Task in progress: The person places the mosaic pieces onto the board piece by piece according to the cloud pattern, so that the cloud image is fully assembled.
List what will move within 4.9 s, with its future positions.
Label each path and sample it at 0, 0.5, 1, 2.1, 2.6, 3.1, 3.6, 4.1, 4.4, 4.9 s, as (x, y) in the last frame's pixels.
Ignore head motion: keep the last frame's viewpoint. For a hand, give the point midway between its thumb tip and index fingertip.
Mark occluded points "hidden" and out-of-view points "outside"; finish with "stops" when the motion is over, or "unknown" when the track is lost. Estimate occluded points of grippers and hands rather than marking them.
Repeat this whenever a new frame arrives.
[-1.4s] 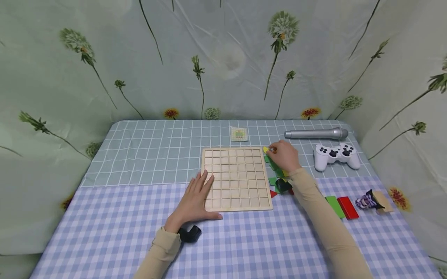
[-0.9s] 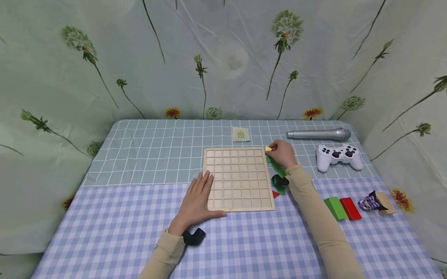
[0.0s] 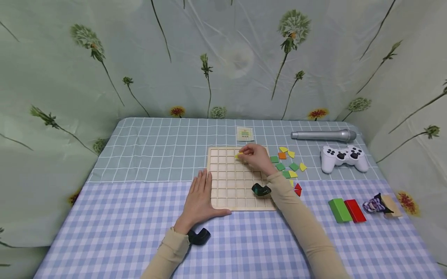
orange square tile: (282, 156) (282, 156) (282, 156) (282, 156) (278, 154) (241, 158) stops
right hand: (237, 155) (228, 159) (230, 159) (280, 156) (275, 156) (241, 158) (236, 158) (256, 153) (278, 148) (283, 150)

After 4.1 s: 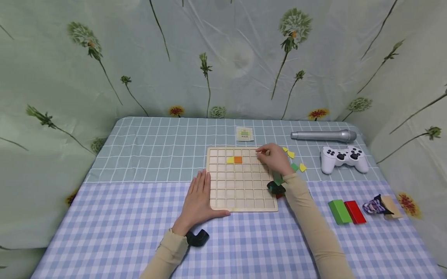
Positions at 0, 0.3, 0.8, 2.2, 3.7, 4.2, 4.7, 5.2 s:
yellow quarter-circle tile: (285, 149) (285, 149) (282, 149) (246, 159) stops
yellow quarter-circle tile: (291, 154) (291, 154) (291, 154) (291, 154) (291, 154) (291, 155) (289, 157) (263, 158)
right hand: (255, 154) (278, 148) (283, 150) (245, 159) (285, 152) (289, 156) (287, 157) (261, 158)

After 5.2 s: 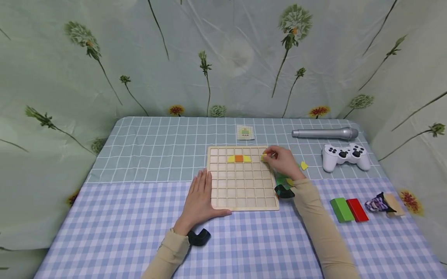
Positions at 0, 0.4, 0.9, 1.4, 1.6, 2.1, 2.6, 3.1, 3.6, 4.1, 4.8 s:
yellow quarter-circle tile: (264, 157) (238, 160) (223, 166) stops
green square tile: (275, 158) (275, 158) (275, 158) (275, 158) (275, 158) (275, 158) (275, 157) (275, 157) (273, 158) (245, 162) (230, 166)
right hand: (262, 157) (237, 160) (221, 166) (221, 166) (222, 166) (246, 160) (272, 157) (274, 159) (272, 159) (244, 163) (229, 166)

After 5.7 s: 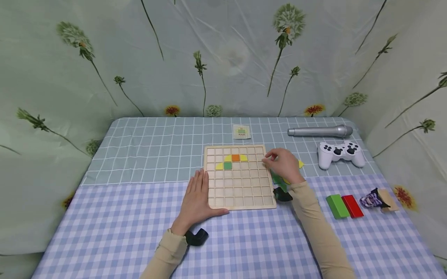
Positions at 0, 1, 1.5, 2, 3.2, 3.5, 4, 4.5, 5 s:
green square tile: hidden (277, 165) (266, 161) (238, 164) stops
green square tile: (283, 172) (283, 172) (283, 172) (283, 172) (283, 172) (283, 172) (282, 171) (280, 173) (250, 165)
right hand: (263, 160) (277, 164) (265, 160) (237, 166) (267, 169) (280, 172) (282, 173) (280, 174) (251, 166)

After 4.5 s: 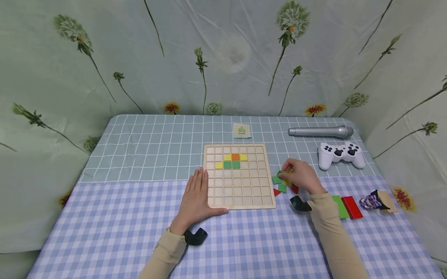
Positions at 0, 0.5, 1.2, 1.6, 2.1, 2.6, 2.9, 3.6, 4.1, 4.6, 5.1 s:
green square tile: (281, 173) (251, 165) (243, 165) stops
yellow quarter-circle tile: (291, 172) (291, 172) (291, 172) (291, 172) (291, 172) (290, 171) (286, 171) (254, 163) stops
right hand: (280, 174) (252, 166) (243, 165) (256, 165) (289, 171) (290, 174) (286, 172) (253, 165) (252, 165) (276, 163) (299, 165)

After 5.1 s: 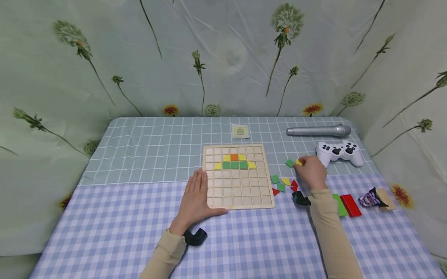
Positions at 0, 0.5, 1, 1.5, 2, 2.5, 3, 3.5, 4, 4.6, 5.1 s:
yellow quarter-circle tile: (298, 163) (298, 164) (282, 161) (233, 169) (217, 171) stops
green square tile: (275, 179) (275, 179) (275, 179) (275, 179) (275, 179) (275, 179) (275, 179) (275, 179) (275, 179) (273, 173) (233, 173)
right hand: (297, 164) (299, 165) (282, 163) (233, 172) (217, 173) (217, 174) (235, 172) (271, 176) (273, 181) (272, 174) (233, 174)

